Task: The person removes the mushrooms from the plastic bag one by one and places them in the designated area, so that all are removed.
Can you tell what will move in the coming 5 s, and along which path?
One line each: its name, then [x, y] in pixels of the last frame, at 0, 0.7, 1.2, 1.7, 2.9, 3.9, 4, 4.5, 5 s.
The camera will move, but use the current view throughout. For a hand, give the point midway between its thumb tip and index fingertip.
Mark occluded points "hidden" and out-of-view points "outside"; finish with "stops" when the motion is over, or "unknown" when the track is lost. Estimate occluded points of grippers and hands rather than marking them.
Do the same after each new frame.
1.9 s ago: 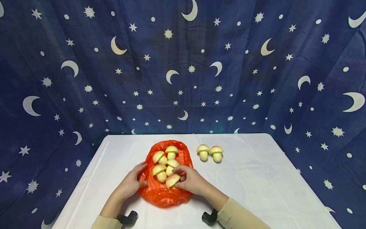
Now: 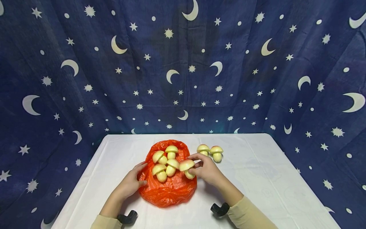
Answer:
pale yellow mushroom: [188, 169] [199, 166] [208, 166] [217, 166] [229, 163] [231, 157] [231, 156] [230, 153] [230, 153]
right hand: [189, 166] [201, 165] [210, 164] [220, 164] [232, 161] [234, 155] [233, 154] [233, 151] [233, 150]

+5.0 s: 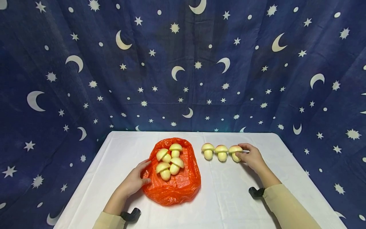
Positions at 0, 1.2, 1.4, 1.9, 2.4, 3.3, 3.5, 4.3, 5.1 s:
right hand: [239, 150] [246, 150] [247, 150] [246, 150] [234, 152] [214, 157] [210, 158] [200, 159] [189, 161]

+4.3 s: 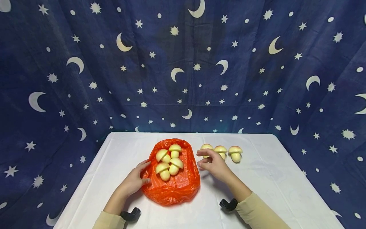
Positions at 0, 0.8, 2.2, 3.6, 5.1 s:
pale yellow mushroom: [176, 166] [176, 166] [175, 166] [176, 168] [193, 164]
right hand: [199, 159] [188, 161] [178, 164] [179, 164] [197, 161]

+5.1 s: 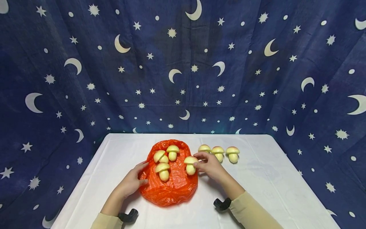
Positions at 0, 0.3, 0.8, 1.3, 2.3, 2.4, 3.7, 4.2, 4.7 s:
pale yellow mushroom: [190, 165] [195, 165] [200, 167] [204, 167] stops
right hand: [194, 161] [198, 161] [203, 164] [208, 163] [210, 163] [210, 163] [210, 155] [201, 157] [189, 161]

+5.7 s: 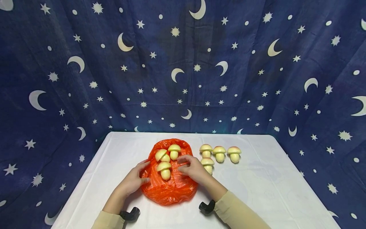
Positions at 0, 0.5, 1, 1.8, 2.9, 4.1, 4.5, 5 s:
pale yellow mushroom: [165, 170] [165, 170] [164, 171] [161, 171] [159, 173] [169, 170] [174, 169] [180, 167]
right hand: [178, 165] [172, 166] [168, 167] [162, 168] [158, 169] [169, 166] [174, 165] [181, 164]

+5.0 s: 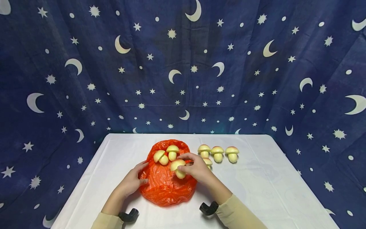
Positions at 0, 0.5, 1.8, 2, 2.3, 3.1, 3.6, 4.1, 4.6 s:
pale yellow mushroom: [178, 168] [186, 167] [207, 167] [211, 168] [216, 168] [221, 169] stops
right hand: [179, 164] [187, 163] [209, 164] [213, 164] [217, 165] [222, 165] [222, 164] [222, 163] [225, 163]

